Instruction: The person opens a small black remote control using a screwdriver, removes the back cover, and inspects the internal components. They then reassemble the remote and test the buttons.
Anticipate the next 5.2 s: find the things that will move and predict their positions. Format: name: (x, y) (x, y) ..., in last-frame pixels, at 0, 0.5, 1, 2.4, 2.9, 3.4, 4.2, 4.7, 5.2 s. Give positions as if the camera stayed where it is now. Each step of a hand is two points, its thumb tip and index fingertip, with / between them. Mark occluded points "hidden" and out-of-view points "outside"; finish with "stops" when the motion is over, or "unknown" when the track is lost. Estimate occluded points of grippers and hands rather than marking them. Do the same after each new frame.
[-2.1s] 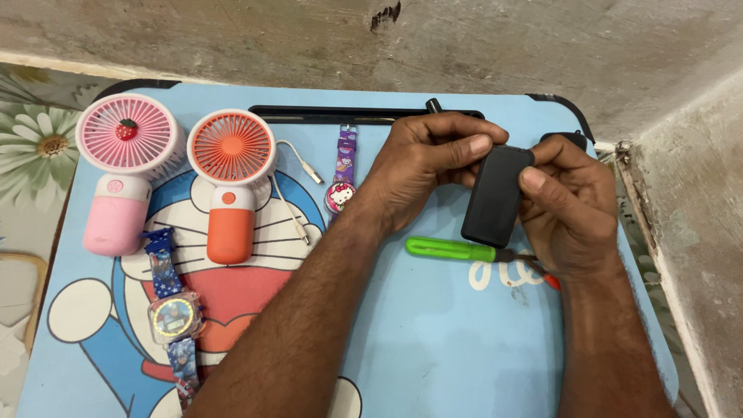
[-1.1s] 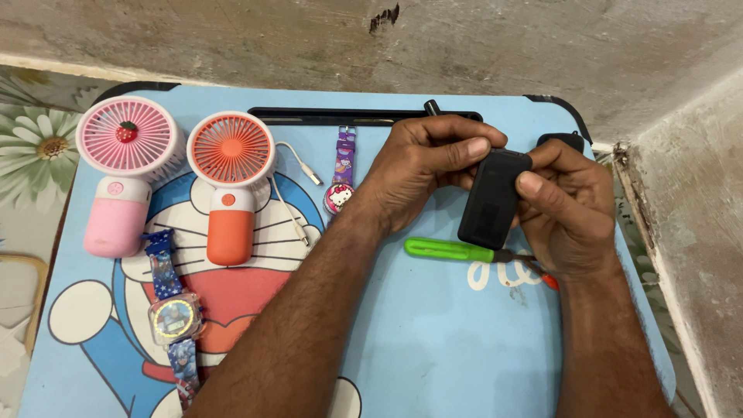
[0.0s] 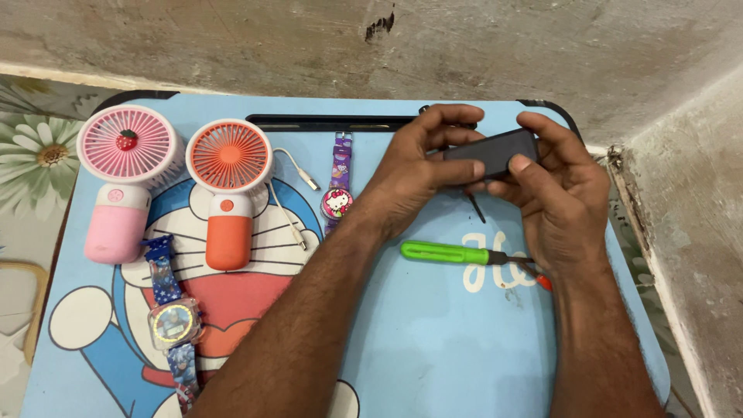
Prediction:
small black remote control: (492, 154) (478, 139) (486, 139) (490, 147) (491, 148) (490, 148) (485, 133) (500, 135) (510, 148)
left hand: (481, 168)/(480, 116) (462, 118)/(452, 101) (467, 117)/(481, 87) (470, 120)/(486, 90) (472, 121)/(488, 89) (472, 122)/(487, 89) (470, 147)/(462, 93) (484, 143)/(484, 76) (489, 154)/(500, 85)
right hand: (517, 158)/(519, 117) (507, 172)/(512, 146) (501, 183)/(510, 141) (497, 193)/(516, 148) (497, 194)/(516, 149) (498, 193)/(515, 150) (521, 166)/(520, 138) (520, 186)/(531, 142) (528, 215)/(535, 159)

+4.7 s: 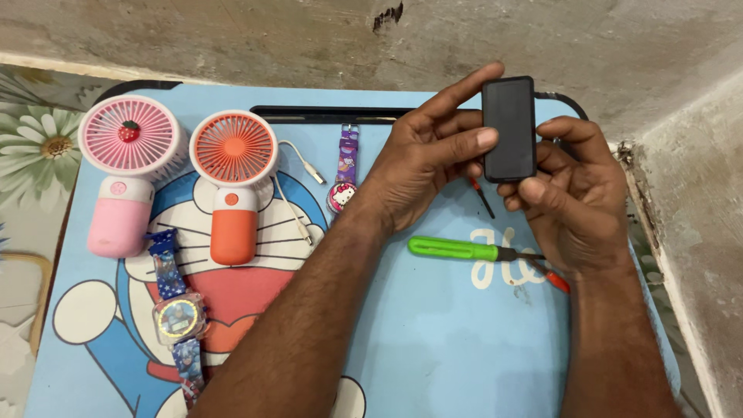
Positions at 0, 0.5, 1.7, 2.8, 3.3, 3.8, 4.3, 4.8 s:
small black remote control: (509, 129) (520, 143) (518, 144) (507, 134) (484, 123) (474, 118) stops
left hand: (493, 137)/(493, 68) (498, 148)/(509, 78) (497, 148)/(508, 83) (491, 144)/(489, 95) (480, 135)/(464, 80) (479, 141)/(462, 68) stops
right hand: (529, 182)/(541, 137) (537, 212)/(545, 154) (537, 210)/(546, 157) (531, 182)/(534, 135) (510, 171)/(498, 154) (500, 163)/(493, 152) (500, 158)/(491, 150) (497, 156)/(487, 150)

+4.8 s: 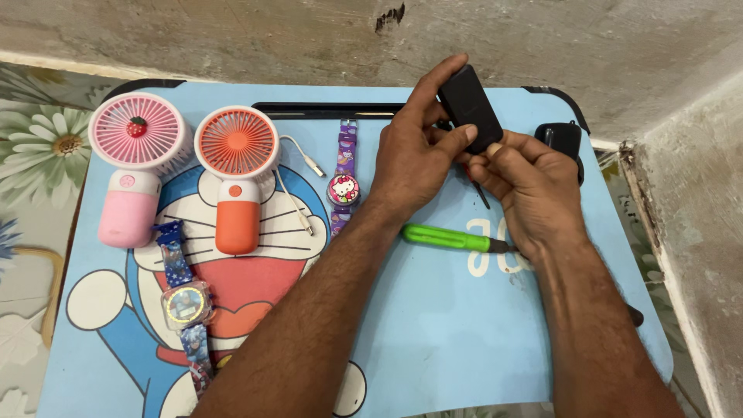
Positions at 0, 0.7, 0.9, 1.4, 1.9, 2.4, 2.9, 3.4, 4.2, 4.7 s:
left hand: (473, 132)/(457, 55) (471, 135)/(457, 56) (470, 136)/(457, 57) (469, 137)/(454, 58) (471, 137)/(457, 59) (470, 139)/(457, 60) (470, 139)/(458, 64) (469, 141)/(461, 67) (473, 133)/(456, 69) (475, 134)/(458, 76)
right hand: (493, 146)/(483, 141) (486, 154)/(480, 144) (485, 153)/(478, 146) (485, 153)/(478, 147) (488, 149)/(477, 141) (487, 153)/(476, 144) (484, 156)/(473, 149) (486, 158)/(475, 151) (477, 162)/(465, 151) (478, 161)/(468, 155)

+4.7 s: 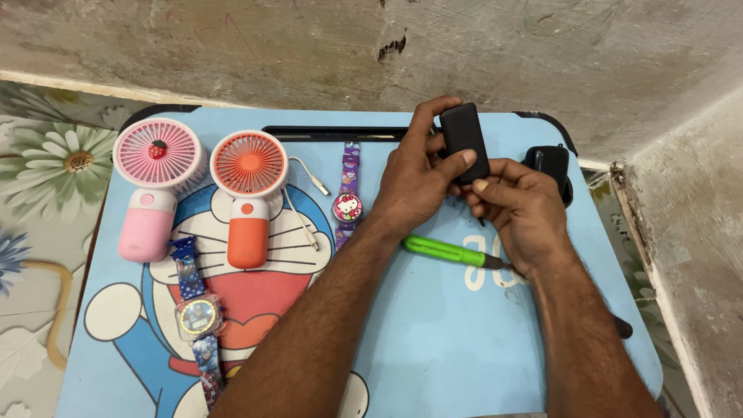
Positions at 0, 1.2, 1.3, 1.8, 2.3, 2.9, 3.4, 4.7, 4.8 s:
small black remote control: (464, 143) (466, 138) (465, 137) (466, 139) (467, 142) (468, 151) (470, 160) (490, 178) (487, 179)
blue Doraemon lap table: (356, 272) (356, 272) (356, 272) (356, 272) (356, 272) (356, 272) (359, 271) (369, 279) (368, 280)
left hand: (473, 156)/(457, 101) (476, 151)/(455, 97) (477, 150)/(455, 97) (476, 153)/(456, 97) (476, 155)/(456, 101) (472, 164)/(456, 110) (475, 175)/(460, 123) (496, 191)/(473, 139) (494, 193)/(471, 142)
right hand: (477, 181)/(468, 175) (478, 177)/(469, 181) (478, 177)/(470, 182) (476, 178)/(469, 183) (479, 183)/(465, 180) (537, 139)/(529, 152) (579, 129)/(587, 148) (597, 157)/(596, 159) (594, 155)/(595, 157)

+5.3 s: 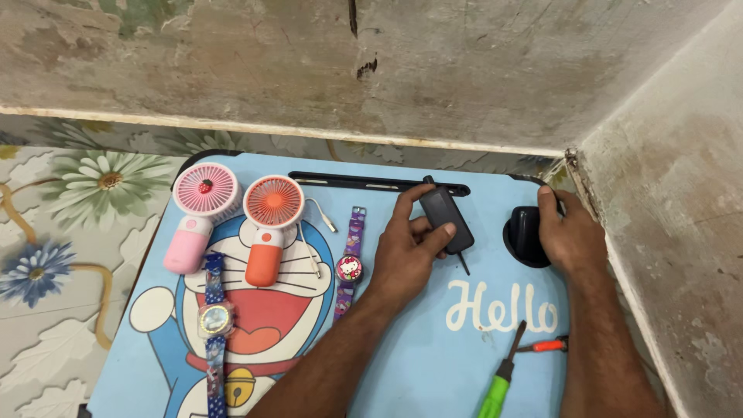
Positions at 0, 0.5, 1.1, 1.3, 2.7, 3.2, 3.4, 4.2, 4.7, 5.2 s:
small black remote control: (447, 219) (444, 218) (445, 216) (444, 216) (423, 199) (422, 201) (420, 201) (424, 204) (424, 195) (415, 179)
green-handled screwdriver: (500, 383) (500, 383) (500, 383) (500, 383) (502, 273) (493, 299) stops
small black and red screwdriver: (461, 258) (461, 258) (461, 258) (461, 258) (461, 258) (446, 220) (477, 202) (459, 280) stops
left hand: (452, 231)/(432, 188) (449, 228)/(431, 188) (448, 223)/(430, 185) (448, 223)/(431, 184) (424, 203)/(406, 171) (417, 206)/(407, 171) (417, 207)/(406, 173) (420, 210)/(408, 174) (421, 202)/(402, 170) (416, 185)/(391, 154)
right hand: (544, 191)/(559, 194) (550, 193)/(568, 198) (503, 293)/(523, 281) (500, 320)/(525, 310) (484, 224)/(493, 200) (451, 241)/(458, 227) (470, 227)/(477, 214) (478, 242)/(462, 225) (457, 183)/(449, 171) (432, 204)/(433, 180)

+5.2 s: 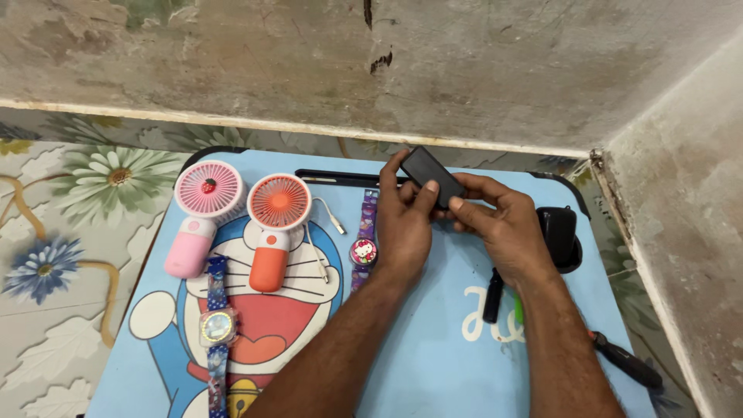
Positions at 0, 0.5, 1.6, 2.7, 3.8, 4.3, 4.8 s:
left hand: (434, 184)/(407, 151) (428, 181)/(401, 148) (425, 177)/(400, 145) (418, 177)/(397, 148) stops

